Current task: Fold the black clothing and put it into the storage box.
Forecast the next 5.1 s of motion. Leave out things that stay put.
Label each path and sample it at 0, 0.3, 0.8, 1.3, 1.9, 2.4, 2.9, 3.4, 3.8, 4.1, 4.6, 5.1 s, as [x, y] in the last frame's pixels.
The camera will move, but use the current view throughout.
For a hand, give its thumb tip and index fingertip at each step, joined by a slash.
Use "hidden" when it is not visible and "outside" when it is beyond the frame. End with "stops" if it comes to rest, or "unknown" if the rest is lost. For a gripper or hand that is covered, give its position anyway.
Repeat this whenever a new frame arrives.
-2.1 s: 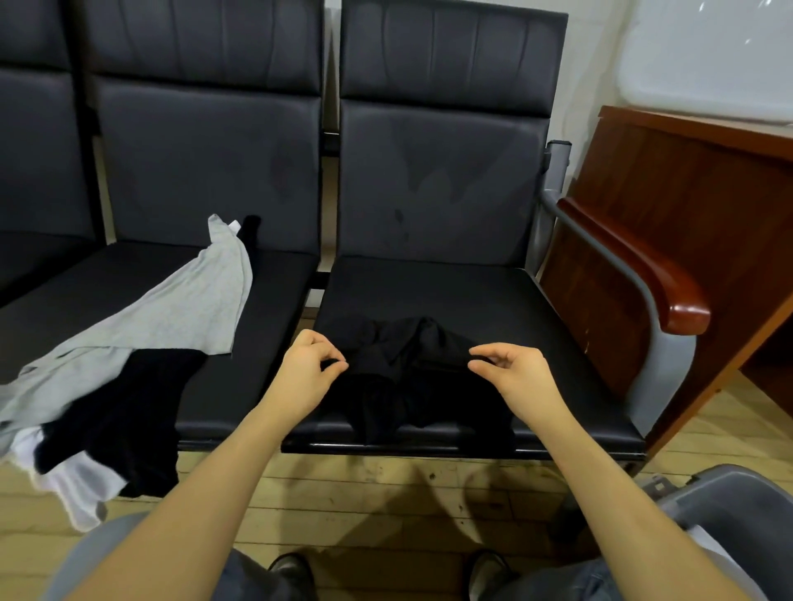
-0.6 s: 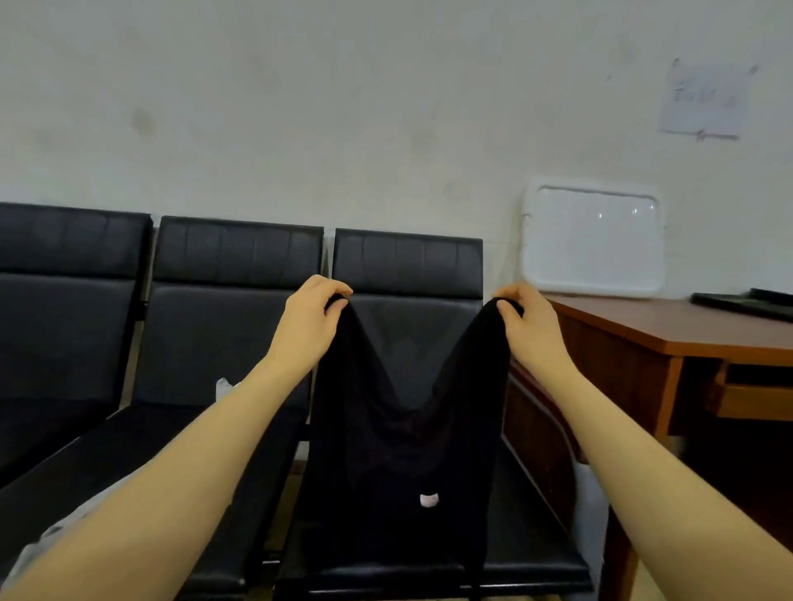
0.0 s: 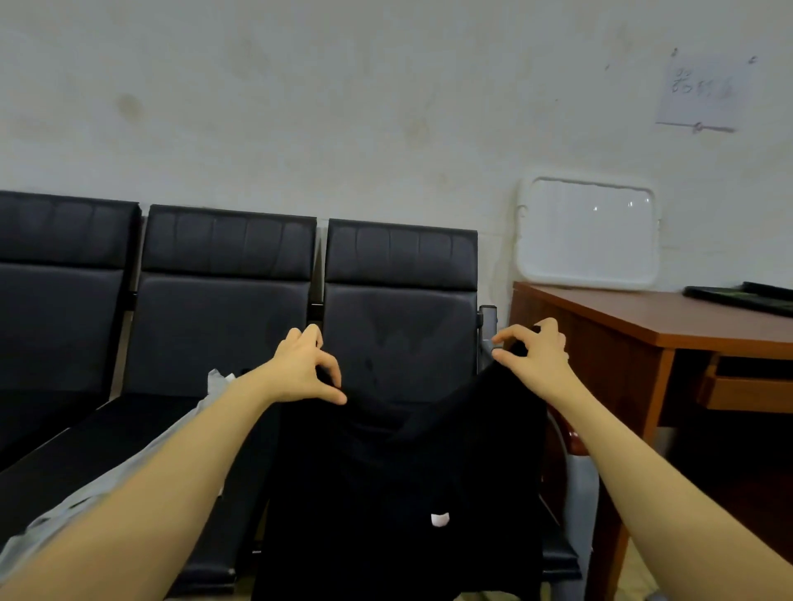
black T-shirt: [409, 496] [399, 496] [399, 491] [424, 508] [405, 560] [398, 563] [398, 564] [401, 503] [404, 488] [399, 512] [410, 535] [405, 527]
left hand: [349, 396]/[339, 388] [327, 365]/[321, 365] [321, 361]/[316, 361] [318, 384]/[315, 381] [333, 464]/[331, 460] [330, 483]/[342, 474] [346, 481]/[347, 482] [355, 403]/[354, 404] [357, 382]/[355, 383] [351, 414]/[351, 416] [337, 487]/[334, 488] [359, 520]/[349, 496]
right hand: [493, 350]/[494, 343] [496, 389]/[499, 387] [535, 373]/[529, 379] [540, 370]/[538, 369] [486, 460]/[488, 459] [468, 493]/[468, 492] [458, 489]/[458, 490] [450, 408]/[450, 409] [459, 390]/[459, 390] [471, 421]/[468, 423] [494, 486]/[488, 491] [451, 523]/[457, 500]

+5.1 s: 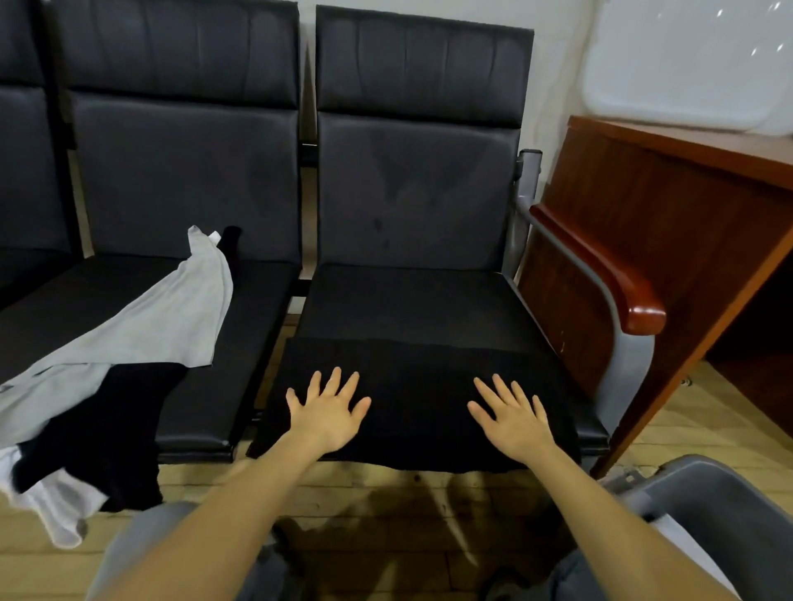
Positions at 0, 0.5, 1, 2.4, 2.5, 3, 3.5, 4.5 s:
black T-shirt: [419, 403] [414, 371] [414, 368] [405, 377] [400, 377] [410, 387] [411, 391] [408, 394]
left hand: [366, 395]/[355, 370] [362, 358]/[352, 344] [346, 386]/[348, 377] [347, 363]/[342, 364] [350, 364]/[345, 352] [365, 381]/[356, 360] [317, 358]/[306, 335] [377, 331]/[384, 304]
right hand: [471, 400]/[478, 377] [468, 367]/[476, 361] [478, 400]/[483, 389] [440, 380]/[442, 376] [426, 371]/[428, 354] [429, 387]/[433, 365] [412, 369]/[412, 346] [434, 362]/[432, 342]

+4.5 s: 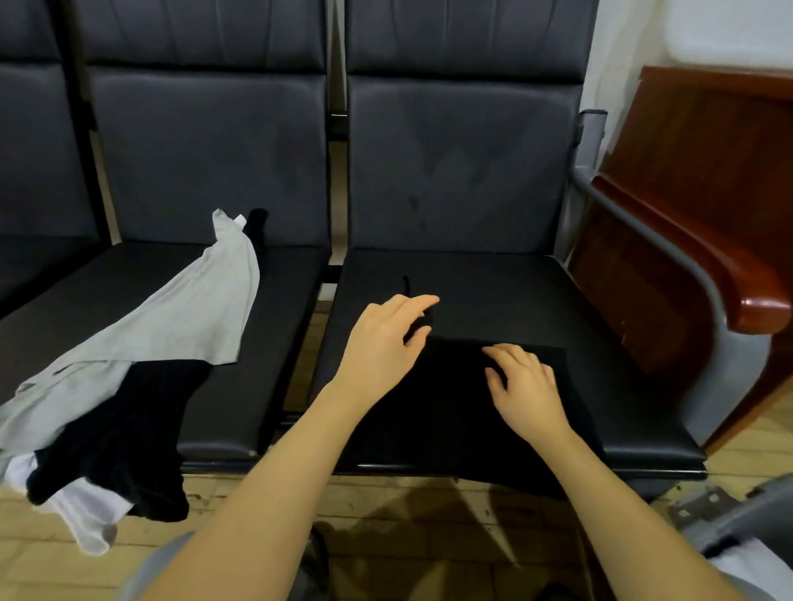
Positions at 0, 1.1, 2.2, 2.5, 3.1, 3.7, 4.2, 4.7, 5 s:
black T-shirt: [458, 403] [529, 420] [481, 388] [479, 389] [512, 389] [483, 382] [481, 388] [475, 394] [482, 389]
left hand: [423, 329]/[432, 297] [532, 331]/[534, 310] [473, 352]/[473, 326] [463, 371]/[463, 340] [499, 365]/[496, 341] [469, 389]/[456, 353] [457, 357]/[445, 327] [434, 345]/[436, 314] [439, 336]/[447, 307]
right hand: [488, 364]/[483, 340] [590, 362]/[586, 345] [501, 336]/[499, 316] [493, 352]/[489, 340] [549, 344]/[544, 344] [504, 381]/[506, 354] [519, 362]/[517, 363] [522, 364]/[530, 329] [527, 350]/[517, 330]

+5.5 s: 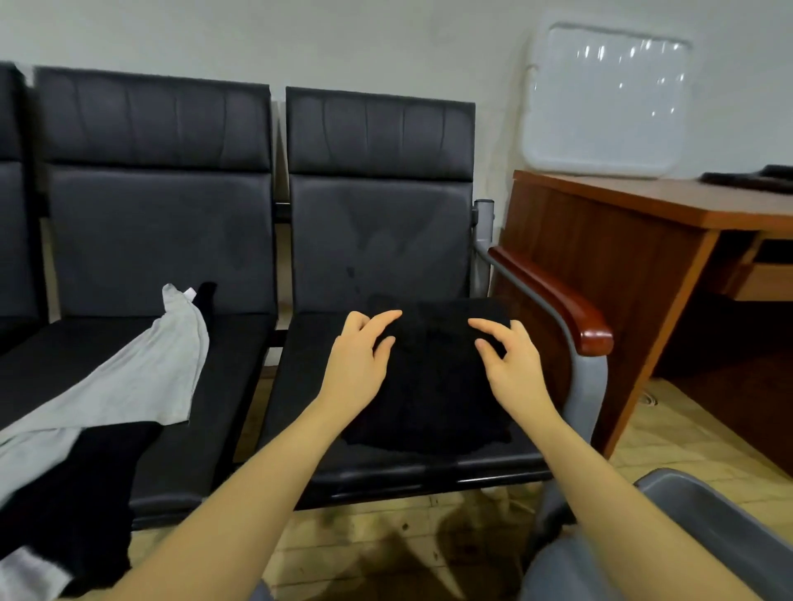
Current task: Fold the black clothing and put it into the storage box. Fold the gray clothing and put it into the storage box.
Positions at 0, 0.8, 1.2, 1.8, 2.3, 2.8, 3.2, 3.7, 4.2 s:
black T-shirt: [431, 375] [711, 471] outside outside outside outside outside hidden hidden
left hand: [391, 336]/[396, 305] [672, 403]/[687, 375] [676, 536]/[690, 518] [673, 594]/[685, 570] [687, 567]/[696, 546] [695, 445]/[706, 418] [504, 374]/[510, 344] [208, 376]/[212, 349] [37, 430]/[28, 414]
right hand: [479, 339]/[468, 318] outside/[792, 431] outside/[770, 589] outside outside/[724, 589] [744, 484]/[739, 468] [559, 389]/[558, 377] [267, 355]/[270, 343] [95, 407]/[101, 392]

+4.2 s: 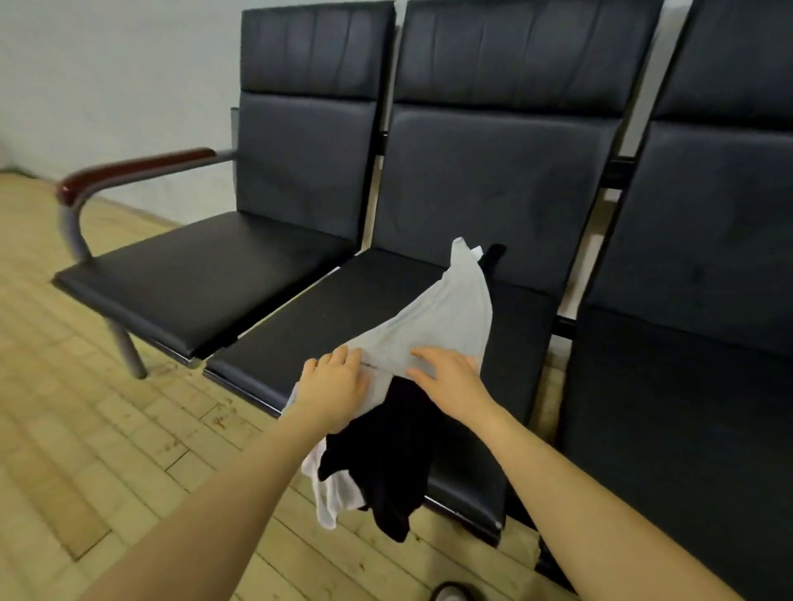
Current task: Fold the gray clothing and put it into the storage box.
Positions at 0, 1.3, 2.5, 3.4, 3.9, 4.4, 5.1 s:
gray T-shirt: [415, 341] [433, 360] [464, 364] outside outside outside outside
left hand: [368, 368]/[361, 346] [385, 387]/[386, 358] [409, 362]/[411, 361] outside [687, 444]/[668, 411] [658, 451]/[656, 426] outside
right hand: [409, 365]/[411, 346] [403, 391]/[413, 379] [507, 366]/[509, 370] outside outside/[785, 461] [780, 470]/[758, 452] outside

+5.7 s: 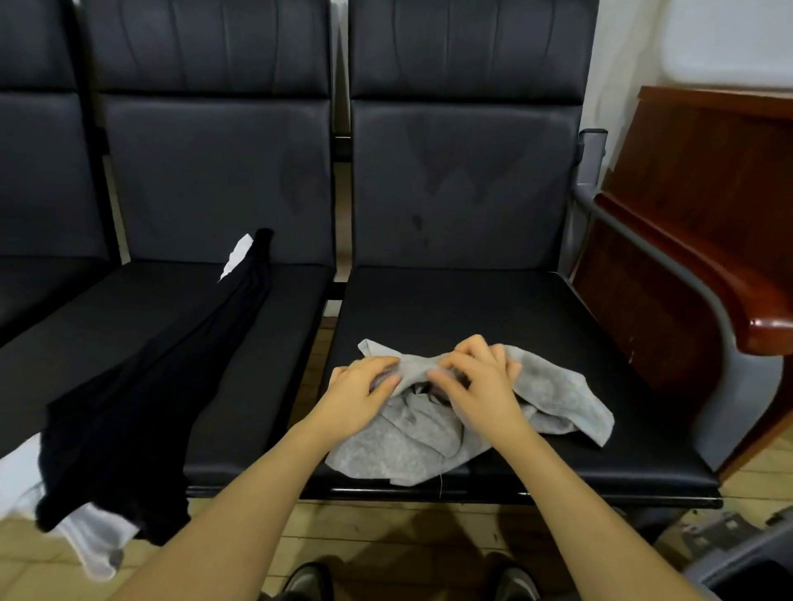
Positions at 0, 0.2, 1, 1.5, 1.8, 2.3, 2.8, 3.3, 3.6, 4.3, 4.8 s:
gray T-shirt: [440, 415] [456, 409] [481, 405] [473, 403] [484, 393] [472, 391] [476, 395] [472, 396] [489, 389] [517, 315] [503, 311]
left hand: [396, 374]/[402, 356] [415, 358]/[417, 346] [457, 351]/[461, 344] [444, 361]/[439, 341] [427, 365]/[427, 347] [401, 344]/[405, 326] [393, 357]/[402, 352] [393, 353]/[400, 337] [393, 321]/[401, 305] [354, 78]/[397, 30] [341, 41]/[324, 50]
right hand: [428, 368]/[434, 377] [495, 342]/[493, 351] [472, 363]/[476, 330] [464, 345]/[467, 346] [515, 339]/[519, 347] [544, 358]/[528, 346] [544, 398]/[543, 399] [546, 394]/[551, 398] [563, 349]/[560, 348] outside/[769, 16] outside

